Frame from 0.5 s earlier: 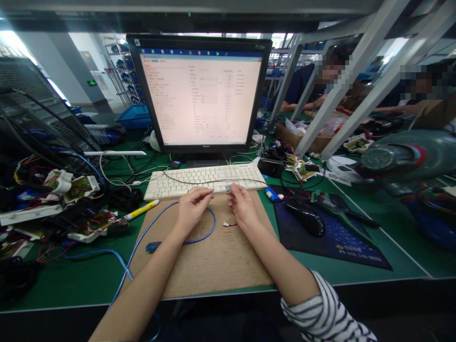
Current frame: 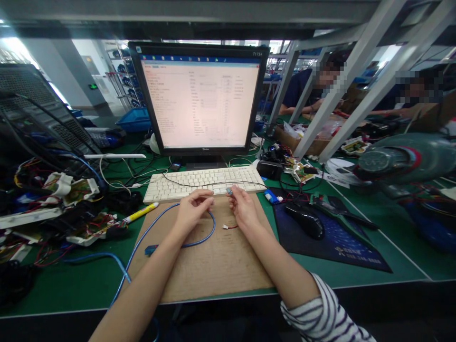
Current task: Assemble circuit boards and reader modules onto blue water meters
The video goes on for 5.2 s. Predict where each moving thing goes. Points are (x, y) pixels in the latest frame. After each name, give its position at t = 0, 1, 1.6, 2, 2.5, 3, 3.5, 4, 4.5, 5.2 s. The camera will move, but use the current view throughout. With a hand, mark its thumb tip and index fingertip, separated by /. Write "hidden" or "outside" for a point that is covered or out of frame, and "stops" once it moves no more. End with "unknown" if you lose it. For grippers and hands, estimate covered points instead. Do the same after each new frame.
small translucent blue seal tag on a thin wire: (229, 191) (226, 192) (227, 190) (233, 188) (242, 193) (236, 194) (245, 199) (245, 195) (239, 186) (236, 185)
left hand: (213, 199)/(214, 195) (212, 200)/(214, 197) (213, 199)/(214, 198) (209, 195)/(210, 190) (200, 190)/(205, 189) (214, 198)/(216, 196) (212, 196)/(213, 194) stops
right hand: (231, 186)/(231, 190) (229, 188)/(229, 191) (230, 187)/(229, 189) (234, 185)/(232, 188) (243, 189)/(245, 194) (239, 184)/(242, 194) (245, 190)/(246, 196) (240, 187)/(247, 194) (244, 184)/(238, 182) (242, 183)/(239, 182)

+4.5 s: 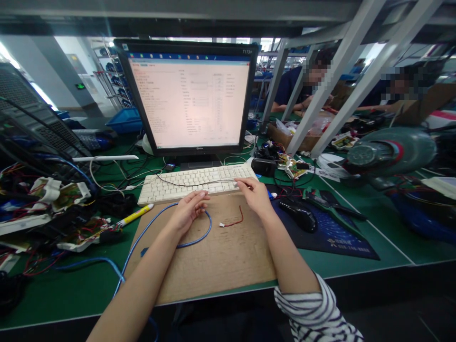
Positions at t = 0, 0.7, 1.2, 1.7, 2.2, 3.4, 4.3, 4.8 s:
small translucent blue seal tag on a thin wire: (234, 184) (231, 183) (239, 202) (233, 205) (228, 188) (233, 209) (217, 195) (221, 192)
left hand: (206, 194)/(207, 193) (206, 195)/(207, 193) (207, 195)/(208, 193) (206, 195)/(207, 193) (206, 194)/(208, 193) (199, 191)/(202, 192) stops
right hand: (239, 182)/(233, 181) (236, 182)/(234, 180) (231, 189)/(235, 192) (232, 188)/(234, 191) (233, 187)/(232, 190) (226, 194)/(231, 196) (229, 188)/(226, 189) (231, 188)/(227, 187)

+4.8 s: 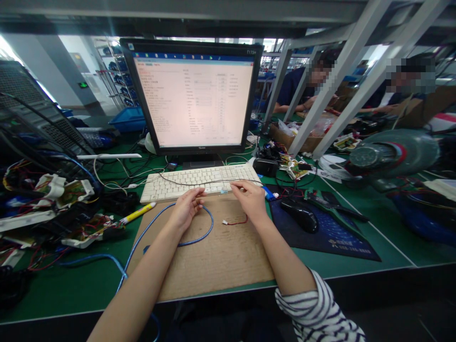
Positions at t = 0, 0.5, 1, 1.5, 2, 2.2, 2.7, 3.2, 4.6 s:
small translucent blue seal tag on a thin wire: (223, 191) (221, 195) (223, 195) (217, 200) (225, 196) (229, 200) (224, 203) (214, 200) (218, 202)
right hand: (234, 187)/(229, 186) (229, 190)/(225, 189) (233, 186)/(230, 186) (226, 191)/(222, 190) (231, 187)/(228, 186) (231, 187)/(227, 186) (221, 193)/(225, 195) (221, 193)/(220, 193) (219, 191)/(219, 190)

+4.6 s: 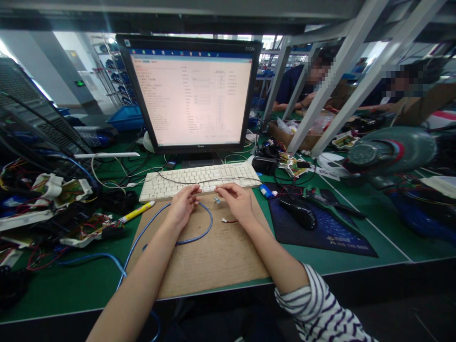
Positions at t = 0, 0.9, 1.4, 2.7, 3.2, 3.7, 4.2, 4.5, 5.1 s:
small translucent blue seal tag on a thin wire: (217, 200) (224, 198) (234, 190) (241, 196) (235, 196) (234, 196) (232, 192) stops
right hand: (218, 189)/(218, 189) (224, 188)/(221, 187) (234, 180)/(233, 179) (241, 178)/(235, 178) (238, 181)/(235, 183) stops

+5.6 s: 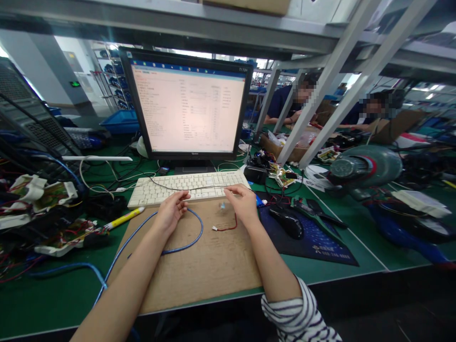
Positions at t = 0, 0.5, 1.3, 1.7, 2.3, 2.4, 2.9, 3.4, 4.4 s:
small translucent blue seal tag on a thin wire: (223, 206) (231, 200) (229, 205) (235, 204) (231, 206) (230, 205) (229, 209) (227, 201) (221, 202)
right hand: (227, 193)/(224, 193) (233, 190)/(229, 190) (232, 195)/(231, 196) (233, 194)/(233, 196) (229, 195)/(229, 196) (229, 194)/(229, 195) (226, 197)/(226, 198) (227, 192)/(226, 192) (230, 194)/(225, 193)

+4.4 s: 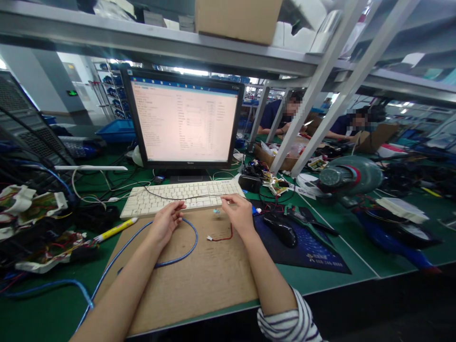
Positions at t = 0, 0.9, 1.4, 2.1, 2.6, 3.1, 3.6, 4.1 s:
small translucent blue seal tag on a thin wire: (216, 210) (223, 211) (228, 215) (225, 205) (226, 212) (221, 211) (224, 211) (222, 218)
right hand: (225, 202)/(220, 201) (228, 197)/(230, 201) (228, 198)/(230, 203) (227, 198)/(227, 199) (226, 199)/(225, 200) (226, 200)/(224, 200) (225, 200)/(223, 199) (222, 202)/(223, 204)

